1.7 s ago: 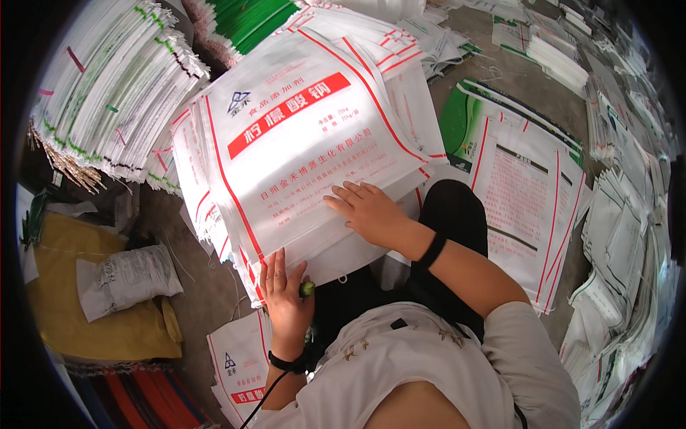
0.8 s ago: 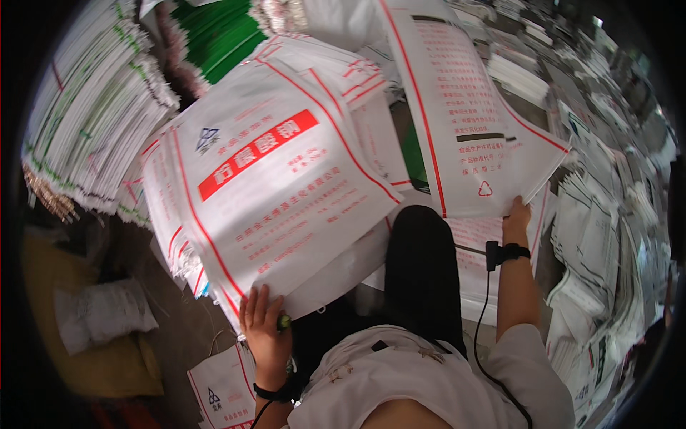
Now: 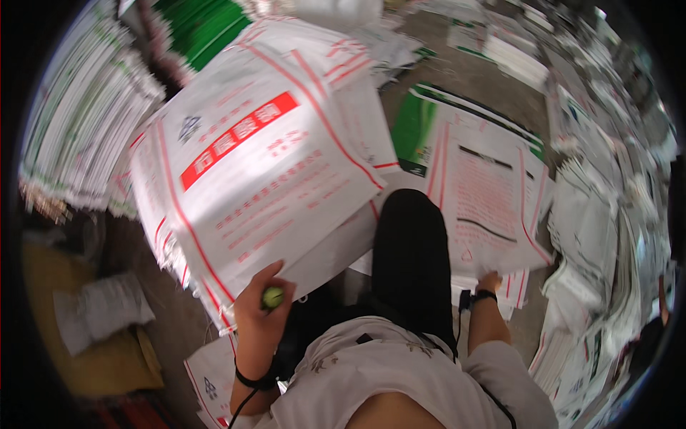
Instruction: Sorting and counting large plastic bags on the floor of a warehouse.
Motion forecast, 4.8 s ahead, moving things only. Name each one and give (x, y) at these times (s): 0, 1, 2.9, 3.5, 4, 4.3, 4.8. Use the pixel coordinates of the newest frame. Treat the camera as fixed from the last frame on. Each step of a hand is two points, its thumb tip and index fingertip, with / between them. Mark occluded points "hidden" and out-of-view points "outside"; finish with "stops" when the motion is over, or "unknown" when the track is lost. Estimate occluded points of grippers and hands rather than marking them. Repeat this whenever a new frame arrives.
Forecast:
small green-handled tool: (272, 297) hidden (242, 311) (216, 291) (193, 308) (201, 301) (202, 299)
white woven bag with red print: (486, 193) (329, 282) hidden hidden hidden hidden hidden
white woven bag with red print: (259, 166) (259, 166) (505, 204) (511, 214) (481, 208) (490, 215) (470, 210)
left hand: (290, 289)/(278, 266) outside (249, 302)/(239, 284) (230, 279)/(224, 263) (205, 300)/(198, 285) (211, 292)/(205, 279) (212, 285)/(207, 275)
right hand: (480, 283)/(488, 274) (298, 255)/(278, 238) (511, 263)/(512, 252) (517, 266)/(522, 263) (457, 284)/(462, 286) (472, 291)/(475, 290) (506, 244)/(521, 242)

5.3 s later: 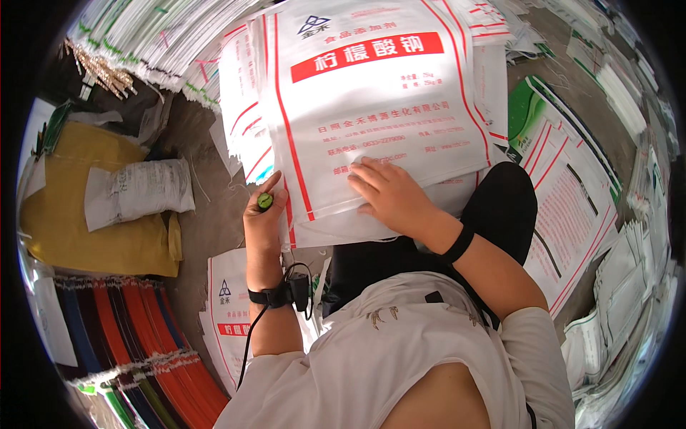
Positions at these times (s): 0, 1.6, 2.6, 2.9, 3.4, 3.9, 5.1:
small green-handled tool: (265, 202) (291, 228) (286, 222) (278, 220) (272, 214) (281, 213) (253, 218)
white woven bag with red print: (375, 102) (375, 102) (552, 57) (576, 96) (577, 198) (585, 218) (585, 218)
white woven bag with red print: hidden hidden (386, 105) (386, 105) (386, 105) (386, 105) (555, 80)
left hand: (285, 193)/(278, 177) (306, 224)/(302, 199) (299, 217)/(285, 193) (294, 212)/(285, 192) (288, 209)/(280, 188) (297, 206)/(289, 186) (270, 207)/(265, 192)
right hand: (367, 210)/(358, 181) (365, 205)/(361, 184) (605, 145)/(599, 137) (601, 227)/(605, 227) (543, 290)/(548, 290) (573, 257)/(578, 256) (608, 208)/(610, 205)

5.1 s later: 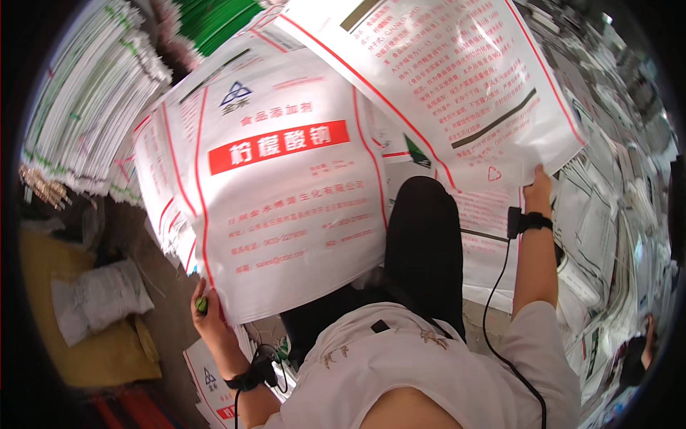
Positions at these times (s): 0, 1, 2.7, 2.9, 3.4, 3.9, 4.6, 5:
small green-handled tool: (202, 306) (198, 300) (227, 279) (221, 284) (214, 283) (222, 271) (218, 281) (222, 277)
white woven bag with red print: (445, 75) (476, 207) (483, 251) hidden hidden hidden hidden hidden
white woven bag with red print: (287, 182) (287, 182) (499, 148) (500, 185) (504, 202) (482, 208) stops
left hand: (212, 292)/(204, 280) (209, 288)/(204, 275) (243, 268)/(242, 260) (234, 276)/(232, 268) (229, 274)/(225, 266) (238, 253)/(239, 257) (226, 268)/(225, 263) (231, 263)/(234, 265)
right hand: (534, 169)/(536, 165) (482, 290)/(490, 283) (538, 225)/(545, 218) (509, 270)/(516, 262) (478, 277)/(480, 275) (516, 235)/(521, 229) (284, 219)/(280, 208) (341, 135)/(334, 124)

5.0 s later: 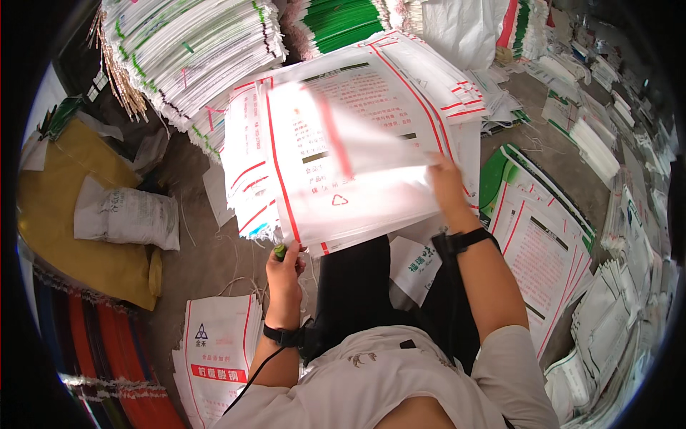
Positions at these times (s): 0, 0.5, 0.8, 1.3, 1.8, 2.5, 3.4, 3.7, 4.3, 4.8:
small green-handled tool: (280, 252) (276, 257) (270, 255) (266, 250) (254, 241) (262, 235) (264, 235) (263, 230) stops
white woven bag with red print: (359, 139) (538, 132) (561, 217) (527, 287) (495, 289) (514, 289) (516, 283) (518, 282) (523, 284) (526, 295)
left hand: (294, 243)/(295, 247) (288, 248)/(289, 252) (283, 246)/(284, 250) (278, 243)/(281, 246) (258, 243)/(260, 240) (293, 251)/(293, 234) (275, 228)/(277, 232) (275, 225)/(278, 229) stops
right hand: (430, 171)/(426, 160) (572, 233)/(569, 229) (553, 298)/(552, 297) (488, 347)/(491, 347) (459, 340)/(461, 337) (501, 366)/(497, 366) (489, 347)/(488, 348) (496, 343)/(495, 345) (509, 343)/(509, 344) (495, 353)/(494, 352)

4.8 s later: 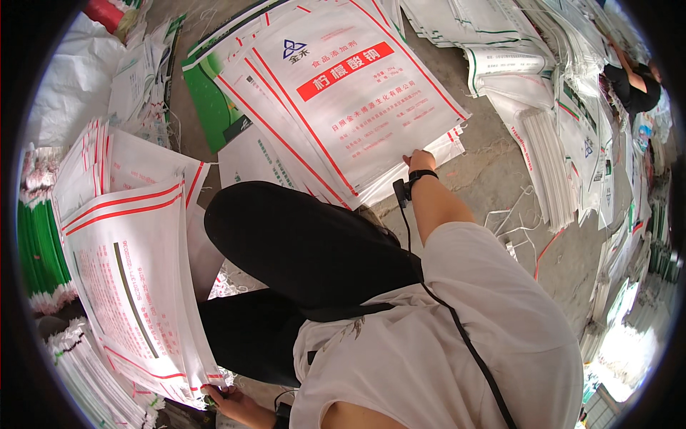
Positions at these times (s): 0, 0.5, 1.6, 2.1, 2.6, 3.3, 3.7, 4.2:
white woven bag with red print: (357, 88) (373, 79) (374, 91) (374, 76) (353, 93) (356, 86) (358, 86) (354, 90)
left hand: (204, 390)/(208, 383) (206, 393)/(212, 386) (210, 387)/(210, 380) (212, 371)/(215, 363) (207, 389)/(210, 381) stops
right hand: (413, 147)/(412, 148) (408, 155)/(407, 152) (441, 148)/(439, 152) (438, 141)/(437, 140) (412, 155)/(412, 154) (418, 146)/(417, 144) (423, 152)/(423, 150) (417, 151)/(422, 150)

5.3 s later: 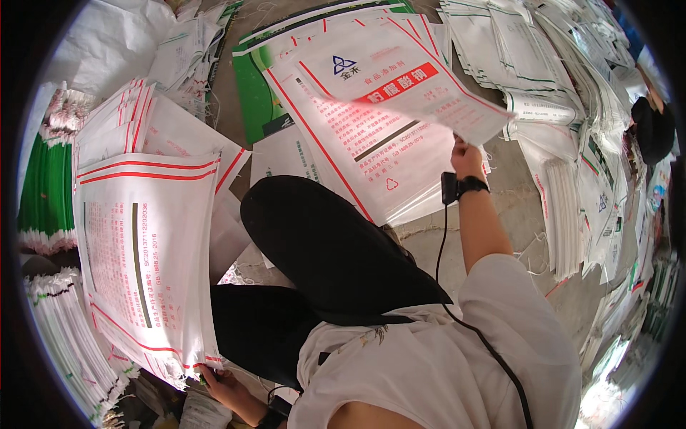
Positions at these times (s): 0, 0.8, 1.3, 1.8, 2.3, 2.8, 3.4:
small green-handled tool: (204, 379) (201, 374) (202, 388) (203, 363) (204, 386) (267, 417) hidden
white woven bag with red print: (407, 91) (387, 111) (365, 119) (402, 110) (378, 114) (411, 114) (401, 93)
left hand: (199, 362)/(201, 355) (196, 367)/(199, 360) (197, 372)/(200, 365) (200, 355)/(204, 347) (196, 374)/(194, 370) (284, 388)/(254, 373) unknown
right hand: (470, 141)/(468, 139) (421, 177)/(421, 183) (416, 188)/(416, 186) (433, 175)/(434, 178) (420, 168)/(423, 166) (466, 146)/(469, 142) (483, 102)/(483, 90)

